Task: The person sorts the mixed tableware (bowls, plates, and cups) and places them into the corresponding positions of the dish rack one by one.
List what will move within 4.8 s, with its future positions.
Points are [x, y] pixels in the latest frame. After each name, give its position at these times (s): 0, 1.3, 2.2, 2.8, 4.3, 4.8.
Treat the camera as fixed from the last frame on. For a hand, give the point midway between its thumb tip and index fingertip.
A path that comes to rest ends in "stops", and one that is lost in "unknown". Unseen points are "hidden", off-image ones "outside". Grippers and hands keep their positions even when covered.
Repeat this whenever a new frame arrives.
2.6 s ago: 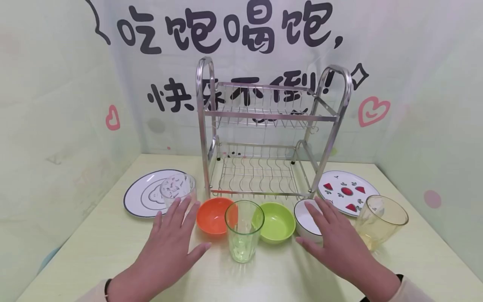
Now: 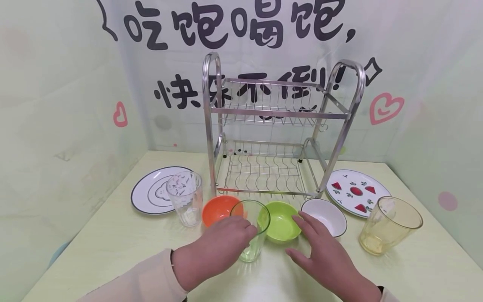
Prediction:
green transparent cup: [250, 232] [243, 230] [245, 209] [249, 193] [262, 189] [265, 185]
left hand: [242, 241] [225, 244] [219, 215] [218, 200] [232, 201] [236, 199]
right hand: [283, 233] [279, 229] [277, 222] [270, 206] [276, 185] [279, 181]

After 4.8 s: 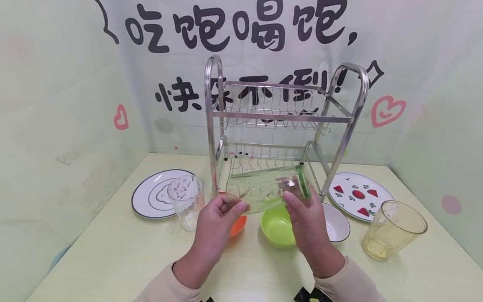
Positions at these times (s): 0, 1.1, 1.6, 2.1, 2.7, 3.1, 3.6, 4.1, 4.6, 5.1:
green transparent cup: [268, 189] [280, 183] [276, 179] [267, 172] [257, 165] [255, 164] [251, 161] [246, 163] [241, 166] [238, 168]
left hand: [238, 203] [214, 177] [202, 163] [197, 149] [202, 137] [206, 136] stops
right hand: [282, 184] [291, 173] [280, 166] [269, 158] [257, 153] [251, 151] [249, 149] [240, 150] [234, 153] [231, 155]

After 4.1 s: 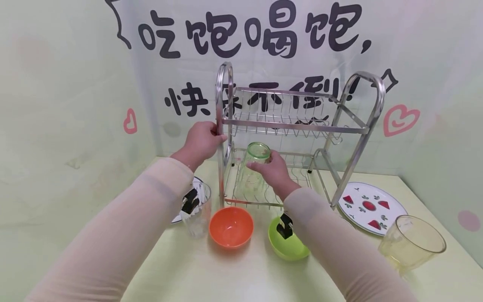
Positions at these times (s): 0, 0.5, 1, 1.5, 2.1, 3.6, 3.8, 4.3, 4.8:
green transparent cup: [254, 170] [249, 173] [247, 174] [246, 173] [246, 170] [247, 164] [247, 163] [246, 160] [246, 158]
right hand: [249, 157] [243, 160] [239, 161] [239, 159] [238, 157] [245, 167] [245, 166] [245, 164] [245, 161]

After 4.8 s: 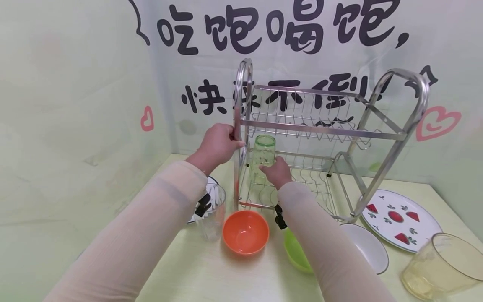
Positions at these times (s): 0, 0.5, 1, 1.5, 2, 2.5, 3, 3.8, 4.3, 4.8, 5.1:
left hand: [235, 144] [236, 145] [236, 145] [236, 146] [235, 146] [232, 143] [214, 149] [214, 181] [217, 200] [213, 208] [211, 211]
right hand: [262, 162] [264, 160] [264, 158] [266, 156] [268, 154] [266, 151] [269, 156] [280, 175] [295, 192] [302, 208] [302, 218]

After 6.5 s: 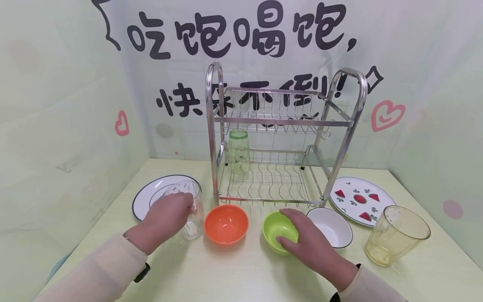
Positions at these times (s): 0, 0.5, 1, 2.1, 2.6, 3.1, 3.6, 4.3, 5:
clear colorless cup: [187, 211] [186, 205] [181, 200] [213, 201] [231, 199] [242, 192] [255, 190] [264, 191] [270, 190]
left hand: [182, 212] [178, 207] [172, 202] [191, 201] [202, 200] [211, 193] [222, 193] [231, 197] [236, 200]
right hand: [272, 224] [273, 223] [274, 221] [274, 216] [266, 215] [262, 208] [264, 198] [273, 189] [275, 186]

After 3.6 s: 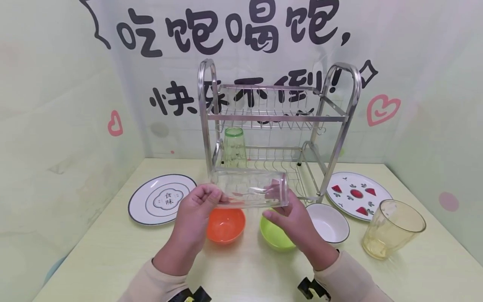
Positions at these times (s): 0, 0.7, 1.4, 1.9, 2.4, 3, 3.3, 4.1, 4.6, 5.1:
clear colorless cup: [250, 188] [260, 189] [266, 188] [271, 183] [282, 179] [286, 177] [284, 175] [274, 168] stops
left hand: [217, 192] [226, 195] [231, 199] [230, 198] [210, 185] [194, 168] [196, 162] [202, 148] [205, 142] [206, 142]
right hand: [259, 196] [269, 187] [270, 183] [278, 178] [286, 173] [286, 169] [284, 165] [270, 158] [269, 159] [266, 158]

